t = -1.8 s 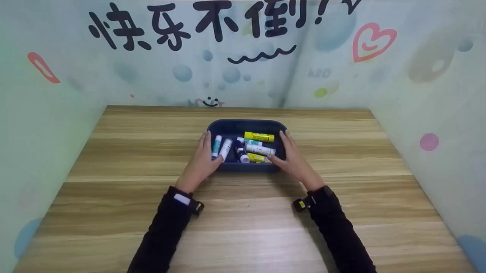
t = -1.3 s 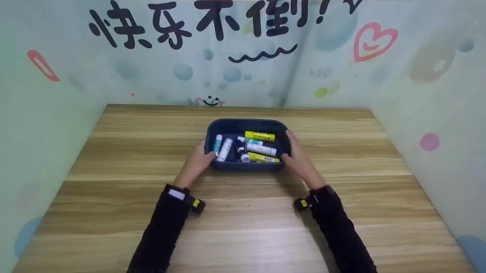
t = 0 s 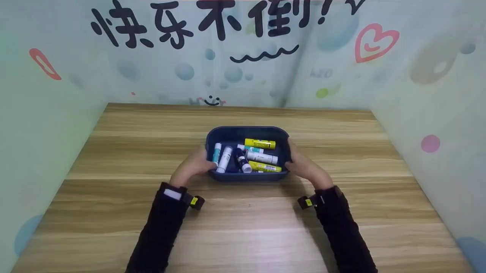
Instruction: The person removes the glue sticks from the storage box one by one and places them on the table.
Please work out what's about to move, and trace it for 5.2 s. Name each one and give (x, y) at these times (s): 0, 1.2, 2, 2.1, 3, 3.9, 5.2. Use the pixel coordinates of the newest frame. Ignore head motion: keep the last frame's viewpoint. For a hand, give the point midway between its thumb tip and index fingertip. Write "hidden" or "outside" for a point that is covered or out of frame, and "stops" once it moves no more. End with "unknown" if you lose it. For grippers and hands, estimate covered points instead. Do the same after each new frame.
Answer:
dark blue storage box: (248, 153) (248, 168) stops
yellow glue stick: (265, 167) (266, 183) (265, 182) (265, 182) (265, 182) (262, 180) (265, 175)
white glue stick: (263, 158) (263, 172) stops
navy glue stick with white base: (242, 162) (243, 176) stops
teal and white glue stick: (251, 149) (251, 162) stops
left hand: (213, 154) (210, 171) (206, 148) (206, 146) stops
right hand: (288, 145) (290, 160) (290, 161) (290, 161) (261, 168) (258, 175) (261, 170)

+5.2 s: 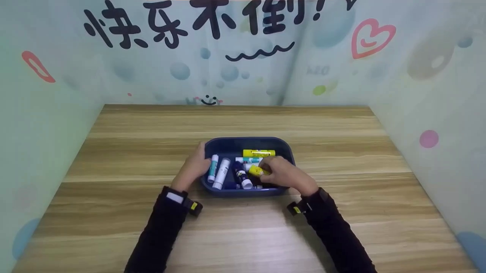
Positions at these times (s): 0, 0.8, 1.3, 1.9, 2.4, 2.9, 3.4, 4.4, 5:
yellow glue stick: (262, 174) (289, 160) (308, 157) (312, 166) stops
right hand: (259, 169) (282, 150) (303, 148) (309, 157) (309, 159) (311, 143) (298, 137) (258, 165) (257, 167)

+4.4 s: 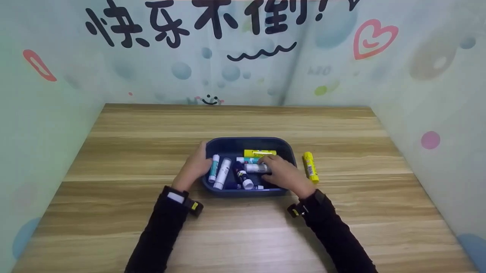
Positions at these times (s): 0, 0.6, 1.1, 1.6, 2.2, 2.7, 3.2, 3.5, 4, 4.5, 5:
white glue stick: (260, 168) (259, 171) (259, 165) (272, 162) (293, 151) (307, 145) (324, 147) (325, 149) (324, 164) (322, 167) (319, 167)
right hand: (259, 165) (258, 167) (258, 160) (270, 153) (290, 142) (307, 135) (323, 138) (325, 139) (323, 157) (321, 159) (320, 154)

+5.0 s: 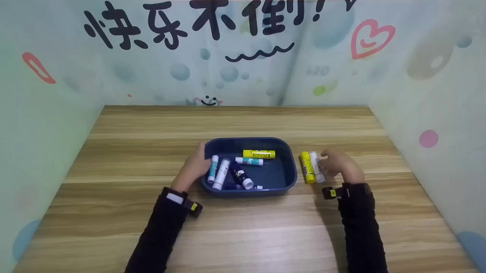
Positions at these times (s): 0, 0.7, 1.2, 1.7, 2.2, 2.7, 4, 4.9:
navy glue stick with white base: (241, 177) (241, 177) (241, 177) (241, 177) (241, 177) (239, 176) (257, 161) (312, 137)
right hand: (319, 154) (313, 146) (296, 146) (256, 165) (236, 175) (238, 176) (255, 155) (309, 129)

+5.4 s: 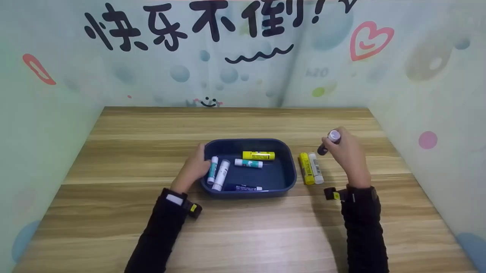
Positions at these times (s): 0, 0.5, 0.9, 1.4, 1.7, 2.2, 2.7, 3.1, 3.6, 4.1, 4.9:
navy glue stick with white base: (329, 143) (328, 149) (327, 150) (326, 155) (326, 160) (324, 166) stops
right hand: (327, 134) (328, 140) (327, 141) (326, 152) (326, 161) (325, 167) (325, 169) (326, 167) (321, 145) (299, 139) (256, 158)

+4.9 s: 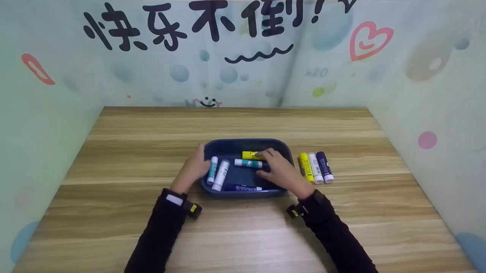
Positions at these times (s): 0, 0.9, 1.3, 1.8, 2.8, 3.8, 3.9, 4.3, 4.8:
teal and white glue stick: (248, 163) (250, 167) (252, 170) (253, 162) (301, 141) (339, 160) (338, 162) (334, 165) (332, 167)
right hand: (255, 158) (256, 171) (260, 170) (260, 159) (309, 139) (340, 158) (339, 160) (337, 165) (334, 163)

